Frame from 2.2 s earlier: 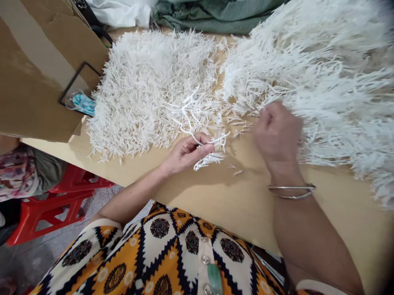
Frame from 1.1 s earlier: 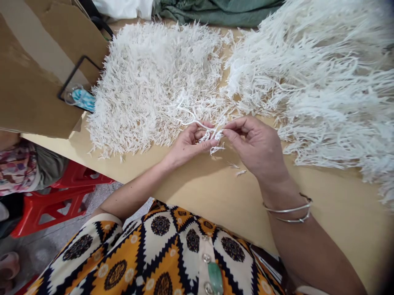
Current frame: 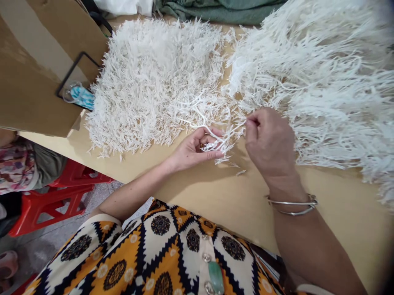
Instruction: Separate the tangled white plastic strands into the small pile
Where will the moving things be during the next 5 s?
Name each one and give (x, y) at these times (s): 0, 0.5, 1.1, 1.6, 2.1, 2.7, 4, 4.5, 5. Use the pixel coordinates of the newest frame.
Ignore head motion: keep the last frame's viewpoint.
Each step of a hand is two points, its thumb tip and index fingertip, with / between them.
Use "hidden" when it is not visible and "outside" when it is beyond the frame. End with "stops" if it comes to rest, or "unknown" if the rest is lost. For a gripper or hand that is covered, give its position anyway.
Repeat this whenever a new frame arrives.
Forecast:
branched white plastic sprig: (211, 133) (205, 127) (203, 125) (202, 126) (201, 122) (198, 122) (204, 131) (204, 133) (193, 131)
left hand: (225, 153)/(220, 134) (221, 143)/(213, 125) (220, 142)/(212, 123) (221, 145)/(212, 129) (217, 135)/(208, 122) (214, 134)/(206, 123) (209, 125)/(216, 132) (201, 121)/(215, 127) (190, 110)/(204, 115)
right hand: (246, 122)/(241, 126) (223, 140)/(219, 143) (232, 133)/(226, 132) (235, 129)/(234, 133) (216, 139)/(219, 144) (231, 130)/(230, 128) (216, 135)/(220, 133) (202, 145)/(206, 153) (194, 153)/(196, 162)

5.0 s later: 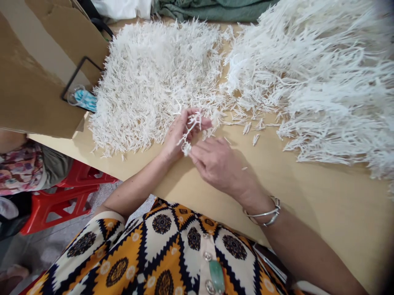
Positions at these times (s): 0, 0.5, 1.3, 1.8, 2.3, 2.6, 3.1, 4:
branched white plastic sprig: (191, 129) (183, 127) (206, 118) (212, 122) (210, 123) (218, 127) (211, 123) (207, 113)
left hand: (187, 109)/(202, 114) (176, 102)/(189, 106) (213, 131)/(208, 129) (216, 135)/(209, 137) (216, 133)/(210, 134) (219, 140)/(214, 139) (214, 132)/(210, 133) (210, 126)/(205, 125)
right hand: (192, 152)/(195, 161) (200, 152)/(205, 162) (218, 131)/(220, 143) (235, 122)/(232, 130) (218, 129)/(216, 136) (235, 120)/(233, 126) (218, 130)/(218, 138) (228, 124)/(225, 123)

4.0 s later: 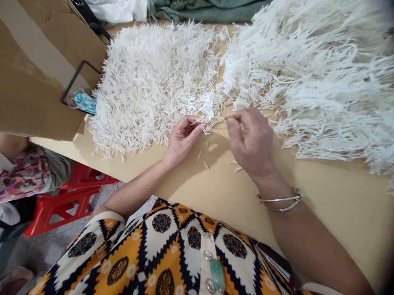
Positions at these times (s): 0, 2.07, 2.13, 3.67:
right hand: (224, 123)/(222, 122) (248, 110)/(245, 96) (248, 110)/(244, 97) unknown

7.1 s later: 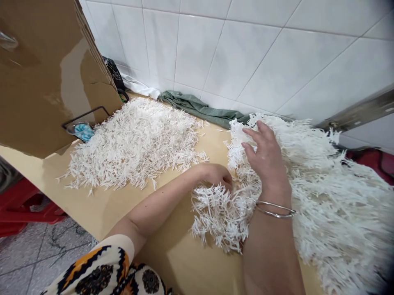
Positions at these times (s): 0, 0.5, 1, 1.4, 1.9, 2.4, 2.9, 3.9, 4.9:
small tangled clump of white plastic strands: (222, 213) (215, 208) (215, 208) (194, 210) (200, 223) (200, 223) (193, 222) (195, 213) (197, 211)
large heap of long white plastic strands: (320, 201) (271, 176) stops
left hand: (230, 191)/(227, 191) (206, 134)/(212, 134) (193, 178)/(192, 169) (185, 183)/(181, 178) (192, 195)/(188, 180) (184, 196)/(175, 184) (191, 190)/(186, 178) (191, 181)/(188, 176) (191, 180)/(187, 179)
right hand: (244, 143)/(242, 130) (227, 155)/(221, 144) (211, 205)/(209, 199) (200, 218)/(198, 219) (200, 196)/(199, 187) (210, 182)/(208, 182) (185, 186)/(187, 189) (190, 179)/(194, 174) (198, 174)/(201, 174)

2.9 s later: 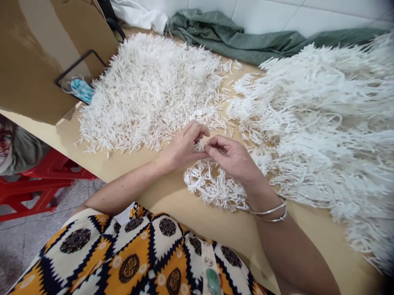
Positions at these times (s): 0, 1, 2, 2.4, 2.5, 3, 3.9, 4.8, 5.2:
small tangled clump of white plastic strands: (214, 182) (217, 174) (219, 172) (217, 170) (216, 171) (221, 170) (219, 169) (211, 174) (217, 172)
left hand: (211, 151)/(206, 137) (213, 139)/(207, 135) (213, 139)/(206, 139) (212, 136)/(204, 138) (213, 138)/(203, 141) (217, 143)/(210, 145) (209, 137)/(204, 136) (211, 140)/(204, 143) (216, 142)/(208, 144)
right hand: (204, 147)/(206, 150) (211, 138)/(215, 133) (221, 132)/(224, 132) (218, 134)/(218, 133) (219, 134)/(218, 134) (234, 126)/(234, 122) (218, 134)/(218, 134) (218, 135)/(217, 136) (224, 128)/(227, 121)

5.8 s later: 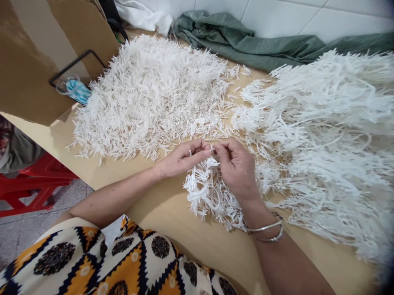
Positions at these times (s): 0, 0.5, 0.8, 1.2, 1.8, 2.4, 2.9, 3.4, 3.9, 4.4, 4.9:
small tangled clump of white plastic strands: (212, 190) (216, 188) (216, 192) (215, 190) (217, 189) (215, 192) (216, 189) (214, 192) (217, 188) (221, 187) (217, 188)
left hand: (214, 153)/(207, 158) (210, 148)/(210, 152) (211, 152)/(207, 147) (213, 154)/(210, 154) (213, 157)/(199, 166) (216, 156)/(200, 166) (213, 150)/(198, 161) (213, 156)/(196, 165) (211, 146)/(199, 157) (213, 151)/(203, 160) (213, 151)/(204, 153)
right hand: (216, 146)/(215, 154) (225, 142)/(227, 128) (214, 150)/(212, 145) (218, 148)/(218, 150) (227, 140)/(231, 135) (219, 144)/(220, 150) (214, 148)/(214, 147) (225, 142)/(224, 151) (214, 149)/(214, 153) (231, 139)/(228, 139) (215, 149)/(216, 149)

